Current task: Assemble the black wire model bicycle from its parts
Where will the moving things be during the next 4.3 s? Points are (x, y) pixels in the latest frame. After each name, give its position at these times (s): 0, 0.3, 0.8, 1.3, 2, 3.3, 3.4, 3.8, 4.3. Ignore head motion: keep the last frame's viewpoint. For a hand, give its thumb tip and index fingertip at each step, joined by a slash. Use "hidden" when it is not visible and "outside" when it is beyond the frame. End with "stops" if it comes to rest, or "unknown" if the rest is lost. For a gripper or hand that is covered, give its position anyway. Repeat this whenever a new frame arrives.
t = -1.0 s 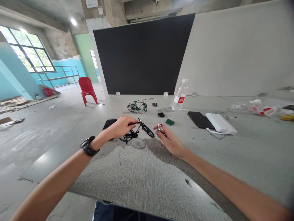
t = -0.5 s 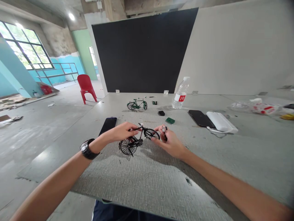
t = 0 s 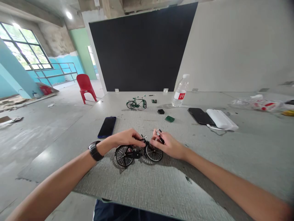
black model bicycle: (138, 151) (137, 149) (140, 142) (141, 143) (142, 143) (142, 143) (141, 143) (142, 139) (148, 132)
silver miniature handlebar with black grips: (159, 133) (159, 127) (160, 126) (151, 129) (148, 132) (147, 133) (147, 133) (151, 132) (163, 124)
left hand: (147, 146)/(137, 148) (147, 145)/(138, 145) (149, 139)/(145, 138) (149, 142)/(144, 141) (146, 142)/(143, 142) (147, 142)/(142, 141) (147, 142)/(142, 142) (145, 140)/(142, 137) (144, 130)/(142, 128)
right hand: (150, 139)/(158, 143) (157, 127)/(153, 131) (156, 128)/(161, 128) (152, 134)/(152, 127) (152, 132)/(146, 131) (150, 135)/(147, 133) (149, 136)/(146, 133) (151, 133)/(147, 128) (157, 127)/(155, 122)

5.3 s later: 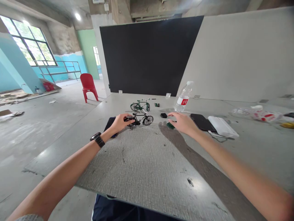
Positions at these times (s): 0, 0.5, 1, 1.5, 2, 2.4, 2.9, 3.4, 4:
black model bicycle: (139, 120) (139, 120) (139, 120) (136, 123) (134, 125) (139, 122) stops
black miniature pannier bag: (164, 115) (162, 115) (163, 114) (130, 116) (129, 119) (131, 121) stops
green miniature pannier bag: (170, 126) (170, 126) (170, 126) (170, 126) (170, 126) (171, 126) (171, 125) (169, 119) (135, 100)
left hand: (135, 121)/(133, 118) (135, 123)/(132, 121) (135, 123)/(131, 123) (134, 123)/(130, 123) (134, 124)/(131, 122) (135, 124)/(132, 122) (129, 129)/(131, 116) (122, 114)/(122, 115) (133, 106)/(132, 103)
right hand: (169, 119)/(168, 116) (164, 118)/(164, 115) (164, 116)/(163, 114) (131, 116)/(129, 115) (131, 118)/(131, 118) (137, 113)/(137, 110) (169, 127)/(167, 124) (168, 119)/(167, 117) (136, 102)/(135, 99)

